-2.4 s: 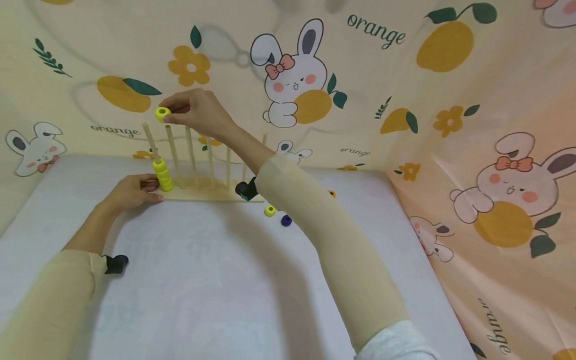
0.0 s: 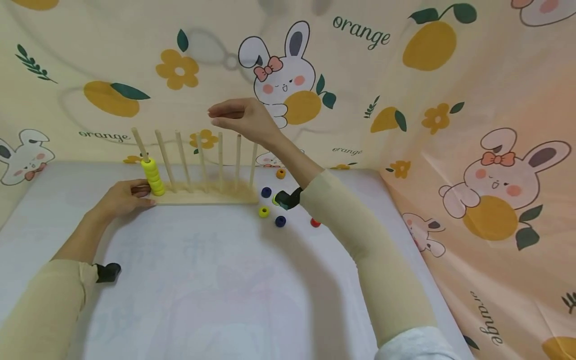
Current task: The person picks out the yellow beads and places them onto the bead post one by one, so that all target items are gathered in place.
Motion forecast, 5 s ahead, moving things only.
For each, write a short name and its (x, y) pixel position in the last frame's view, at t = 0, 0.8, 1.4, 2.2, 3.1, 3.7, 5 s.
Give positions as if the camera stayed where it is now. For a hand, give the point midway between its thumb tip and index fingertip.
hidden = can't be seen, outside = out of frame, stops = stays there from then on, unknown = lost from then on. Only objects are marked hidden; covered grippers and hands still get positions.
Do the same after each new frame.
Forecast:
yellow bead: (275, 200) (275, 200) (275, 200) (275, 200) (275, 200) (276, 201) (280, 176)
right hand: (218, 117) (252, 132) (276, 147) (281, 175) (283, 196) (280, 200) (283, 175)

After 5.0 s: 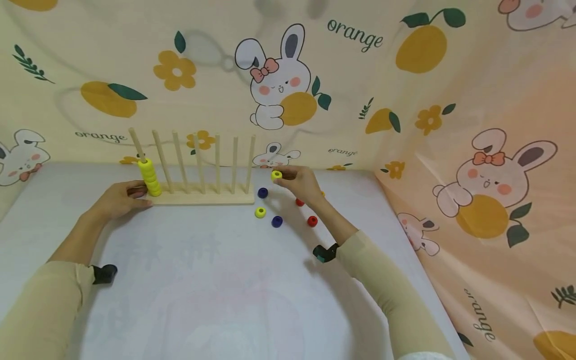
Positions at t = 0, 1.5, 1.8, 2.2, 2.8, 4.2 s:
yellow bead: (276, 176) (246, 126) (231, 123) (213, 123) (185, 119) (130, 123)
right hand: (279, 175) (250, 127) (234, 124) (216, 124) (188, 121) (134, 125)

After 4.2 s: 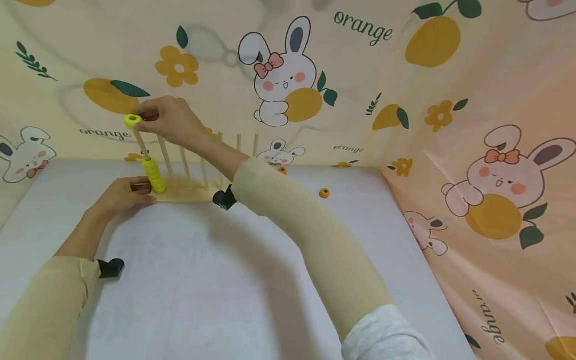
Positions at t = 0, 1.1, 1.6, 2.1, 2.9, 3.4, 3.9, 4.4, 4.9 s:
yellow bead: (133, 120) (146, 156) stops
right hand: (137, 123) (154, 116) (191, 125) (228, 144) (264, 175) (271, 193) (272, 206) (268, 209) (267, 205)

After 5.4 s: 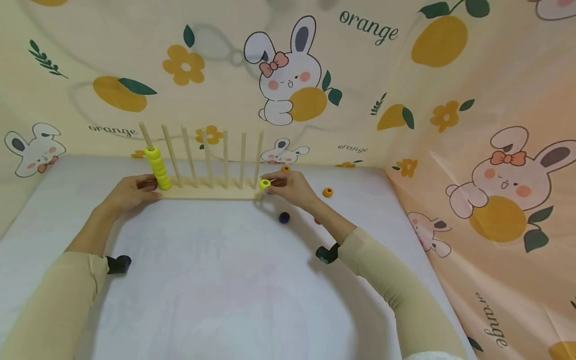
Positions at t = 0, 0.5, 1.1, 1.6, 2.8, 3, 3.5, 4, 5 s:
yellow bead: (265, 185) (261, 169) (256, 155) (241, 140) (190, 114) (185, 113) (159, 114) (143, 117) (151, 146)
right hand: (269, 185) (266, 170) (260, 155) (246, 140) (194, 114) (189, 113) (163, 115) (147, 118) (154, 114)

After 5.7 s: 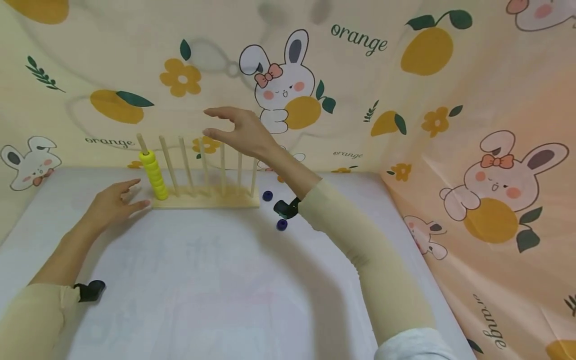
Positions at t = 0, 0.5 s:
left hand: (151, 190) (142, 198)
right hand: (210, 122) (256, 138)

